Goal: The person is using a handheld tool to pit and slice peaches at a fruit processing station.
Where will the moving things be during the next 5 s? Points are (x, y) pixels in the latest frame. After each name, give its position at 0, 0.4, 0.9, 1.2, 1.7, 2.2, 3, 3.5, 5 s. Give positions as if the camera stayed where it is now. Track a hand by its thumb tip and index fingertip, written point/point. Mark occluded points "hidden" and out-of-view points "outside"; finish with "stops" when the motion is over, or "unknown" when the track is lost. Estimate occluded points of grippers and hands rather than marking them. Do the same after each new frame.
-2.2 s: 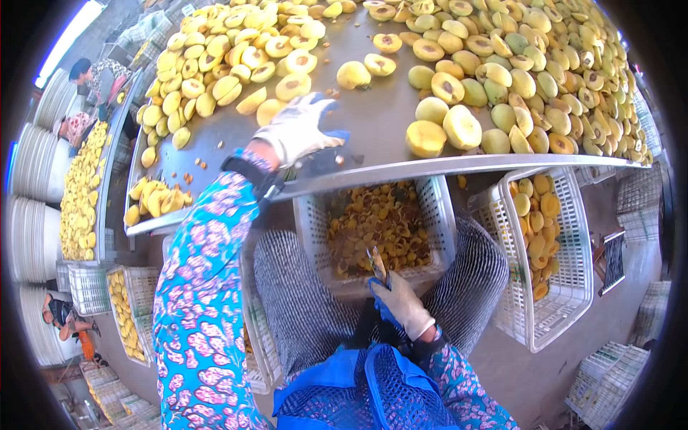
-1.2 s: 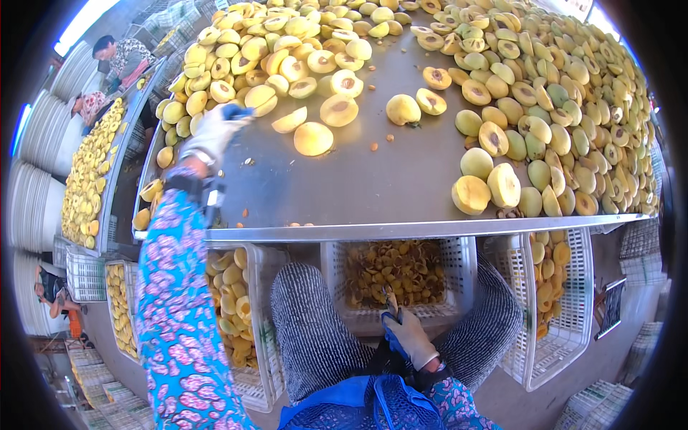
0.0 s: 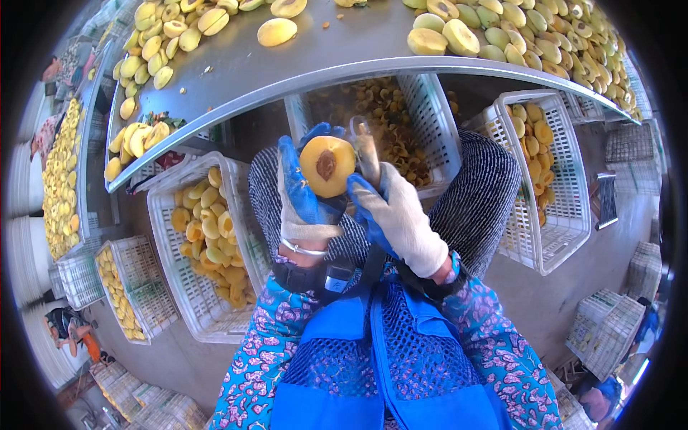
wooden-handled pitting tool: (367, 150) (353, 187) (355, 204) (345, 217) (352, 196) (366, 172) (329, 198) (369, 179) (320, 169)
yellow peach half: (327, 166) (332, 163) (343, 177) (338, 192) (346, 172) (316, 146) (325, 167) (270, 160) hidden
yellow peach half: (277, 32) (277, 32) (277, 32) (277, 32) (277, 32) (277, 32) (277, 32) (277, 32) (288, 147)
left hand: (280, 143)/(324, 129) (297, 138)/(324, 131) (333, 140)/(347, 144) (335, 163)/(339, 170) (353, 147)/(348, 153) (281, 115)/(311, 113) (298, 135)/(314, 132) (235, 141)/(262, 129) (248, 120)/(289, 110)
right hand: (353, 179)/(363, 175) (353, 213)/(371, 206) (347, 223)/(350, 234) (339, 242)/(334, 242) (351, 207)/(342, 225) (379, 191)/(360, 212) (333, 211)/(326, 234) (368, 197)/(381, 193) (322, 194)/(339, 184)

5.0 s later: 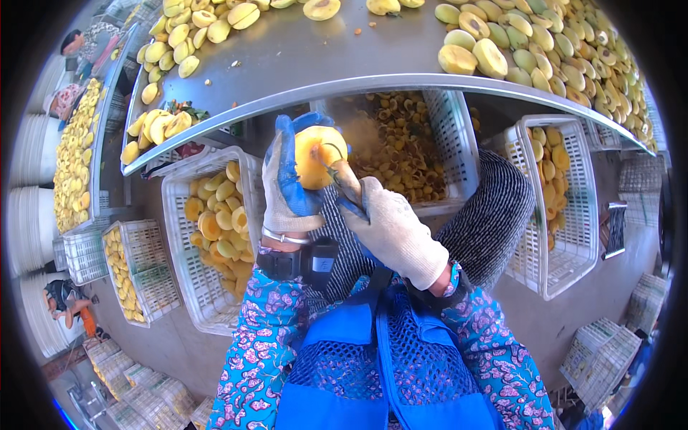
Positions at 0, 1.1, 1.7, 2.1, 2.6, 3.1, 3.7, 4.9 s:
wooden-handled pitting tool: (346, 180) (385, 190) (384, 192) (392, 189) (358, 179) (352, 190) (356, 215) (352, 217)
yellow peach half: (319, 156) (268, 176) hidden hidden hidden hidden hidden hidden
yellow peach half: (321, 8) (321, 8) (321, 8) (315, 38) (322, 160) (339, 170) (353, 192) (351, 194)
left hand: (281, 123)/(322, 118) (261, 153)/(255, 142) (312, 5)/(293, 2) (314, 34)/(310, 28) (279, 137)/(321, 129) (307, 145)/(332, 141) (357, 164)/(356, 168) (346, 162)/(356, 174)
right hand: (346, 204)/(363, 196) (391, 206)/(387, 219) (382, 208)/(388, 221) (386, 204)/(389, 212) (358, 203)/(376, 195) (353, 219)/(369, 208) (352, 231)/(351, 242) (348, 227)/(341, 238)

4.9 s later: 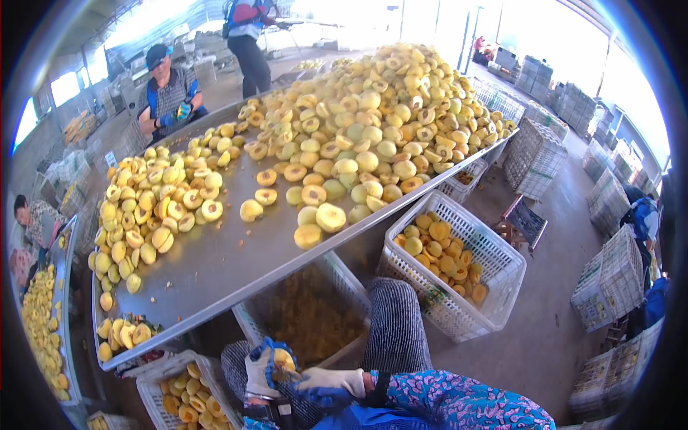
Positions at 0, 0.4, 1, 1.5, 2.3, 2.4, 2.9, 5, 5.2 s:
wooden-handled pitting tool: (292, 375) (292, 376) (287, 384) (308, 357) (310, 333) (310, 329) (312, 310) hidden (278, 373)
yellow peach half: (212, 210) (212, 210) (212, 210) (212, 210) (221, 233) (219, 248) (241, 310) (285, 353) (275, 360)
left hand: (269, 339)/(281, 345) (274, 341)/(281, 345) (276, 351)/(280, 353) (161, 368)/(154, 364) (221, 232)/(216, 216) (219, 247)/(216, 235) (234, 302)/(240, 294) (271, 332)/(282, 342) (261, 335)/(280, 348)
right hand: (293, 383)/(293, 393) (298, 377)/(297, 391) (297, 380)/(297, 391) (314, 369)/(322, 362) (299, 362)/(306, 361) (300, 356)/(305, 357) (308, 332)/(318, 330) (300, 390)/(291, 389) (289, 380)/(293, 390)

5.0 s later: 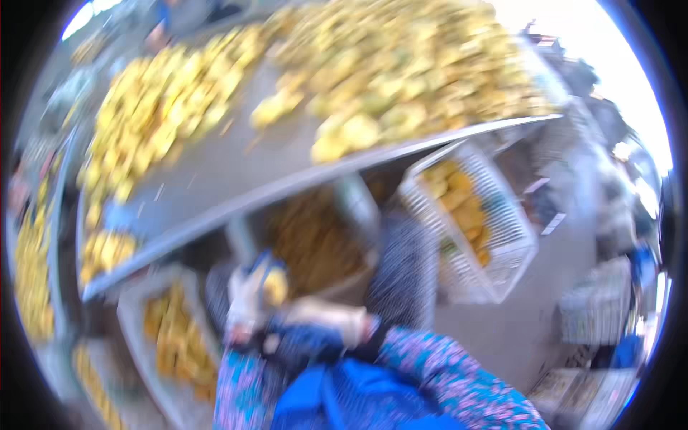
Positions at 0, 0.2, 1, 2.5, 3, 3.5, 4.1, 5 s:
wooden-handled pitting tool: hidden (265, 311) (291, 278) hidden hidden (319, 243) (282, 279) (269, 263)
yellow peach half: (275, 286) (265, 295) (204, 283) hidden hidden hidden hidden hidden
peach half with leaf: (267, 113) (267, 113) (267, 113) (262, 116) (246, 156) (225, 230) (249, 278) (277, 257)
left hand: (263, 259)/(273, 272) (251, 262)/(270, 279) (193, 289)/(189, 278) (255, 120)/(239, 109) (226, 171)/(217, 155) (190, 213)/(214, 205) (233, 253)/(249, 231) (255, 242)/(274, 247)
right hand: (289, 335)/(278, 332) (277, 319)/(280, 332) (292, 292)/(295, 289) (291, 297)/(292, 307) (291, 294)/(292, 301) (317, 265)/(325, 265) (283, 299)/(295, 289) (286, 276)/(288, 268)

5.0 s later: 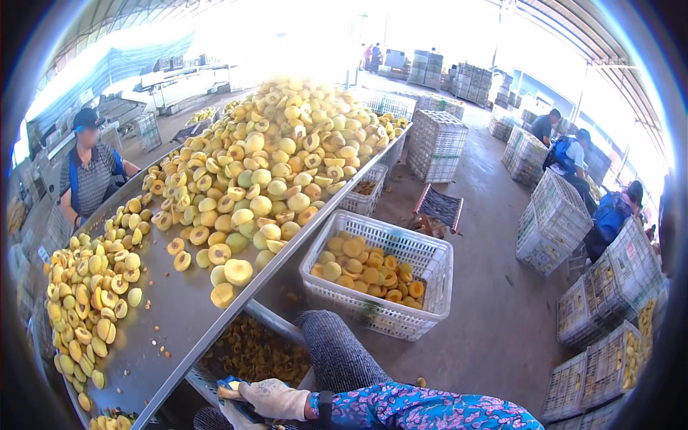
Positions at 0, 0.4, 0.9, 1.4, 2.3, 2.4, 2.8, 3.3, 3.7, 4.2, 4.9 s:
wooden-handled pitting tool: (230, 393) (232, 387) (237, 374) (251, 382) (266, 368) (257, 372) (252, 401) (268, 410) (270, 416) (261, 416) (269, 396)
peach half with leaf: (233, 387) (237, 395) (242, 405) (236, 390) (227, 396) (228, 396) (227, 402) (251, 402) (254, 405) (256, 404) hidden
left hand: (216, 383)/(232, 381) (220, 386)/(228, 383) (228, 396)/(228, 388) (230, 393)/(227, 384) (201, 397)/(211, 384) (202, 397)/(213, 384) (205, 395)/(210, 380) (229, 393)/(238, 389) (231, 386)/(244, 388) (232, 384)/(246, 387) (144, 425)/(134, 421)
right hand: (246, 397)/(246, 391) (247, 398)/(250, 392) (250, 387)/(253, 379) (245, 392)/(247, 399) (270, 381)/(280, 374) (265, 390)/(274, 385) (264, 414)/(268, 402) (284, 422)/(289, 412) (274, 429)/(280, 429) (270, 419)/(272, 429) (276, 402)/(281, 390)

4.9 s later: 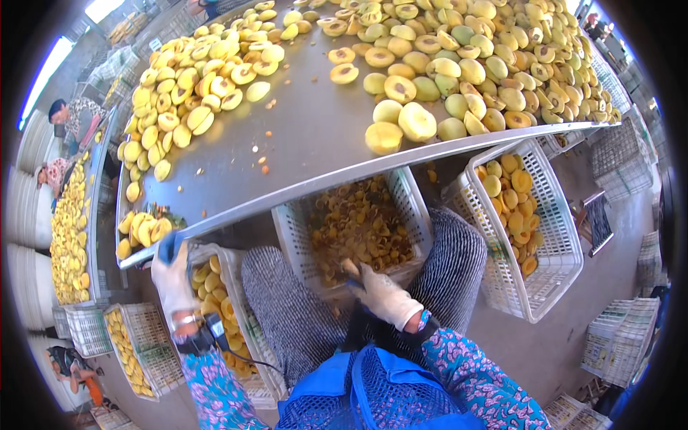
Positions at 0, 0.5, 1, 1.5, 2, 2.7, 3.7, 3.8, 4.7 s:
wooden-handled pitting tool: (350, 270) (357, 262) (398, 218) (347, 226) (327, 280) (354, 276) (349, 269) (348, 269) (325, 268)
yellow peach half: (344, 73) (353, 76) (303, 158) (311, 263) (308, 270) (292, 257) hidden hidden hidden
yellow peach half: (342, 56) (342, 56) (342, 56) hidden hidden hidden (342, 69) (338, 86) (301, 251)
left hand: (190, 237)/(181, 228) (360, 83)/(340, 73) (310, 170)/(310, 147) (284, 236)/(323, 231) (277, 248)/(309, 240) (270, 237)/(287, 228) (345, 69)/(338, 51) (342, 86)/(332, 69) (275, 239)/(295, 222)
right hand: (354, 282)/(366, 270) (357, 276)/(363, 272) (379, 238)/(376, 234) (336, 257)/(343, 257) (329, 306)/(343, 295) (357, 292)/(345, 310) (347, 281)/(353, 285) (346, 280)/(352, 283) (326, 290)/(343, 282)

